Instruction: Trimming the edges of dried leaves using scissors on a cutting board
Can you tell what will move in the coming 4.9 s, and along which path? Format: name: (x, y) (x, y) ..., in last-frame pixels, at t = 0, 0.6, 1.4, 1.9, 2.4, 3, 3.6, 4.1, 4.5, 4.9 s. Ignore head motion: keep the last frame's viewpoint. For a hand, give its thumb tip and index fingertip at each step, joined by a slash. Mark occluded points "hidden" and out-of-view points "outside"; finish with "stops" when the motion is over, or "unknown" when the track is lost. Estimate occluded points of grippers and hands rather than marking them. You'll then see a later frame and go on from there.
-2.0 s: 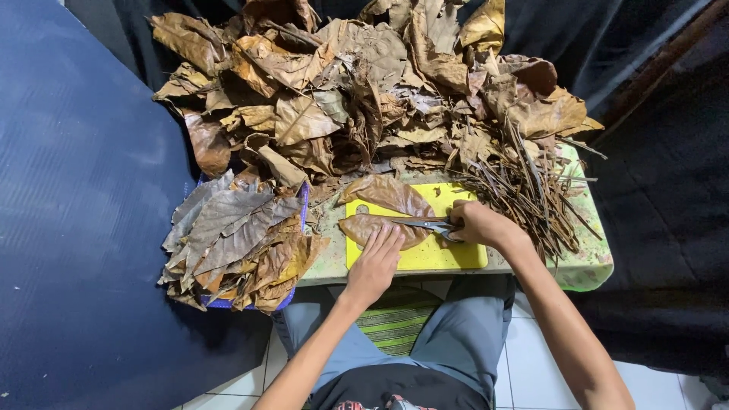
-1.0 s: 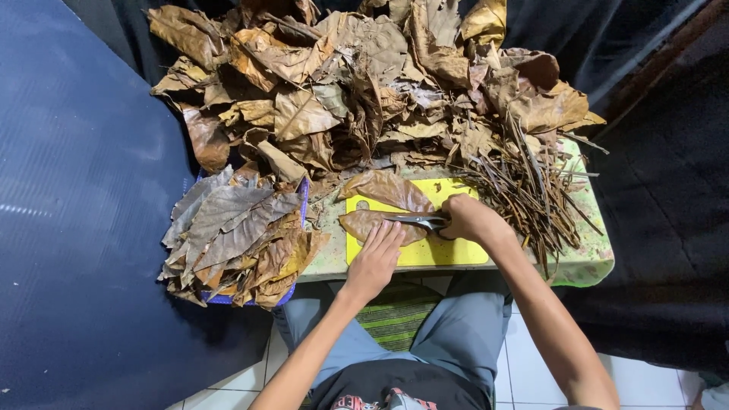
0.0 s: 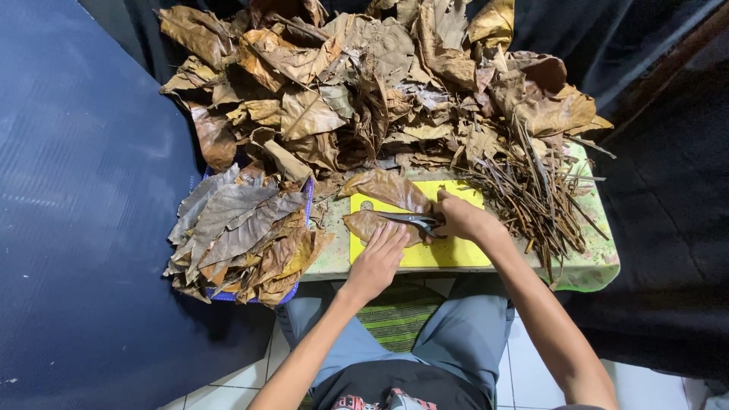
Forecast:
black-handled scissors: (417, 220) (419, 223) (414, 221) (413, 222) (407, 220) (402, 220) (396, 219) (389, 219) stops
brown leaf half, trimmed: (385, 229) (390, 233) (391, 233) (392, 234) (396, 235) stops
left hand: (403, 254)/(411, 233) (396, 253)/(387, 226) (397, 253)/(388, 225) (397, 255)/(393, 228) stops
right hand: (436, 235)/(437, 216) (440, 238)/(441, 224) (431, 236)/(435, 220) (435, 241)/(441, 227) (429, 233)/(433, 222) (425, 235)/(429, 223) (421, 231)/(422, 217) (414, 233)/(418, 222) (412, 232)/(417, 222) (405, 229)/(410, 220)

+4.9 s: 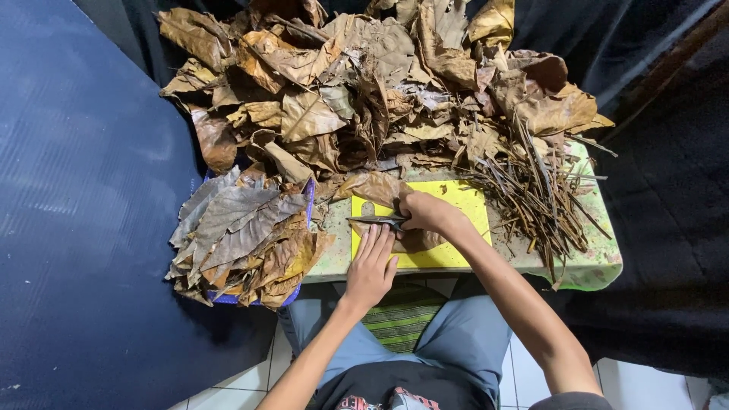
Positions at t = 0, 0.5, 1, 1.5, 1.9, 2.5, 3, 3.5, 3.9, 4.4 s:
black-handled scissors: (386, 221) (397, 219) (405, 221) stops
thin leaf stem: hidden hidden (440, 224) (441, 225) (436, 225) (429, 225) (422, 225) (431, 227) (579, 177) hidden
right hand: (406, 230)/(410, 220) (420, 228)/(422, 216) (448, 231)/(445, 223) (453, 231)/(448, 224) (429, 226)/(431, 220) (422, 235)/(424, 217) (429, 232)/(431, 221) (455, 233)/(454, 228) (554, 177)/(553, 173) (457, 197)/(454, 184)

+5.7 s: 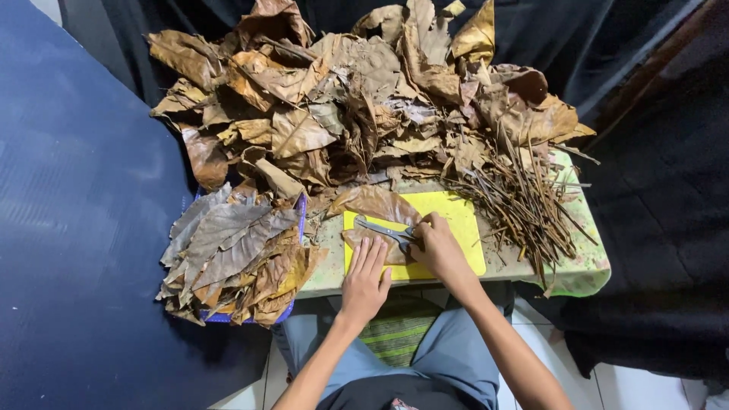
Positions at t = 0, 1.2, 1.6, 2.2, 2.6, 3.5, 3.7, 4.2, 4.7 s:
black-handled scissors: (394, 235) (457, 223) stops
brown leaf half, trimmed: (392, 247) (394, 243) (391, 238) (379, 207) (376, 197) (375, 197) (375, 203) (213, 197) (178, 257)
glossy brown leaf half: (376, 204) (376, 204) (376, 204) (369, 193) (375, 190) (373, 190) (348, 187) (251, 178) (205, 235)
left hand: (391, 267)/(387, 241) (390, 273)/(387, 247) (393, 266)/(393, 243) (377, 213)/(388, 196) (366, 212)/(376, 190) (376, 203)/(382, 191) (373, 208)/(380, 196) (231, 208)/(236, 189) (225, 264)/(221, 241)
right hand: (416, 251)/(419, 239) (392, 288)/(396, 249) (411, 263)/(399, 251) (400, 213)/(395, 207) (385, 213)/(384, 198) (391, 213)/(388, 195) (398, 209)/(394, 202) (250, 197)/(242, 188) (243, 236)/(231, 222)

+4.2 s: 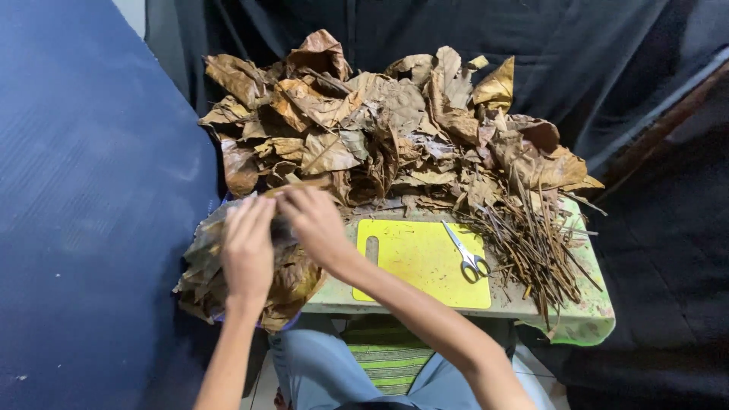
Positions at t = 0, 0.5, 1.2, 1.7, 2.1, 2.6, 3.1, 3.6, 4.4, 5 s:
brown leaf half, trimmed: (279, 196) (221, 251) (235, 239) stops
glossy brown leaf half: (290, 189) (236, 238) hidden hidden hidden hidden hidden hidden hidden hidden
broad tan dried leaf: (328, 153) (328, 153) (328, 142) (333, 130) (341, 106) (345, 43) (395, 27) (399, 228) (411, 239) (417, 239)
small crumpled leaf scrap: hidden hidden hidden hidden hidden (414, 196) (414, 196) (432, 226) (458, 271) (446, 123)
left hand: (267, 214)/(275, 198) (246, 269)/(246, 247) (315, 176)/(327, 147) (330, 154)/(336, 132) (328, 116)/(338, 101) (329, 50)/(335, 28) (359, 65)/(374, 35) (377, 270)/(396, 247) (441, 279)/(454, 256) (422, 143)/(446, 111)
right hand: (285, 207)/(279, 198) (267, 244)/(258, 230) (347, 169)/(341, 150) (358, 154)/(352, 137) (354, 119)/(348, 114) (360, 51)/(347, 39) (407, 22)/(395, 0) (412, 248)/(400, 228) (459, 285)/(454, 271) (449, 144)/(449, 121)

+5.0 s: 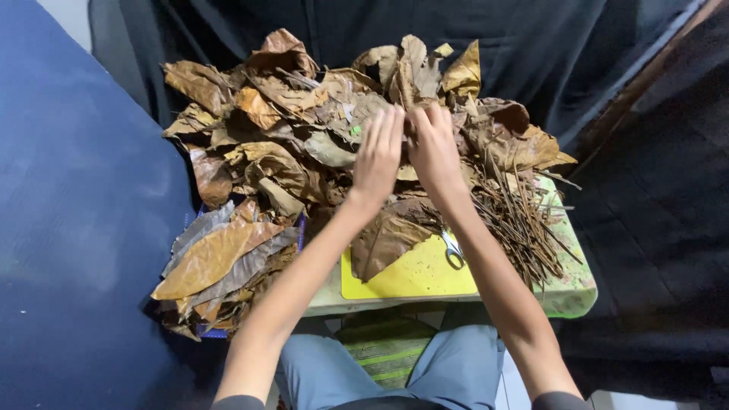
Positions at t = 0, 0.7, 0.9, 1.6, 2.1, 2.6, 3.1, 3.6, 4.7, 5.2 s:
small crumpled leaf scrap: (406, 120) (373, 131) stops
dark brown leaf piece: (415, 211) (412, 206) (415, 210) (414, 158) (380, 81) (372, 103) hidden hidden hidden hidden
left hand: (386, 141)/(405, 108) (403, 213)/(403, 200) (405, 220)/(404, 202) (405, 169)/(413, 153) (365, 98)/(366, 68) (359, 142)/(372, 115) (399, 273)/(385, 236) (361, 279)/(377, 237) (435, 286)/(407, 263) (382, 262)/(382, 237)
right hand: (412, 140)/(409, 118) (424, 217)/(423, 197) (424, 233)/(419, 206) (429, 155)/(423, 158) (393, 83)/(384, 73) (391, 127)/(384, 117) (397, 249)/(401, 245) (394, 236)/(393, 245) (359, 219)/(354, 216) (385, 271)/(390, 247)

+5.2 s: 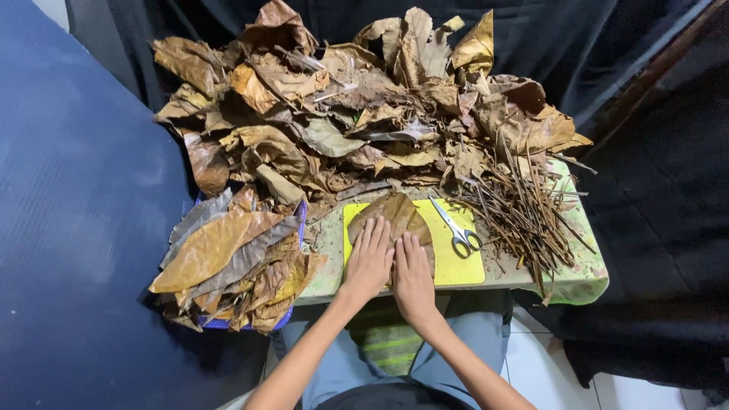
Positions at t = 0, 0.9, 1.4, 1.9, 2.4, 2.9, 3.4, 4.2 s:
black-handled scissors: (457, 231) (457, 231) (457, 231) (461, 237) (474, 291) (464, 287) (462, 290) (461, 282)
broad tan dried leaf: (391, 228) (392, 238) (384, 239) (383, 239) (391, 238) (394, 239) stops
left hand: (390, 251)/(390, 225) (390, 252)/(377, 224) (383, 254)/(390, 220) (415, 246)/(424, 220) (438, 255)/(431, 225) (432, 253)/(430, 224) (430, 253)/(431, 225) (432, 262)/(431, 233)
right hand: (393, 261)/(399, 236) (395, 250)/(378, 219) (429, 230)/(422, 209) (462, 251)/(475, 250) (478, 301)/(471, 312) (455, 293)/(461, 312) (455, 300)/(461, 317) (453, 288)/(462, 310)

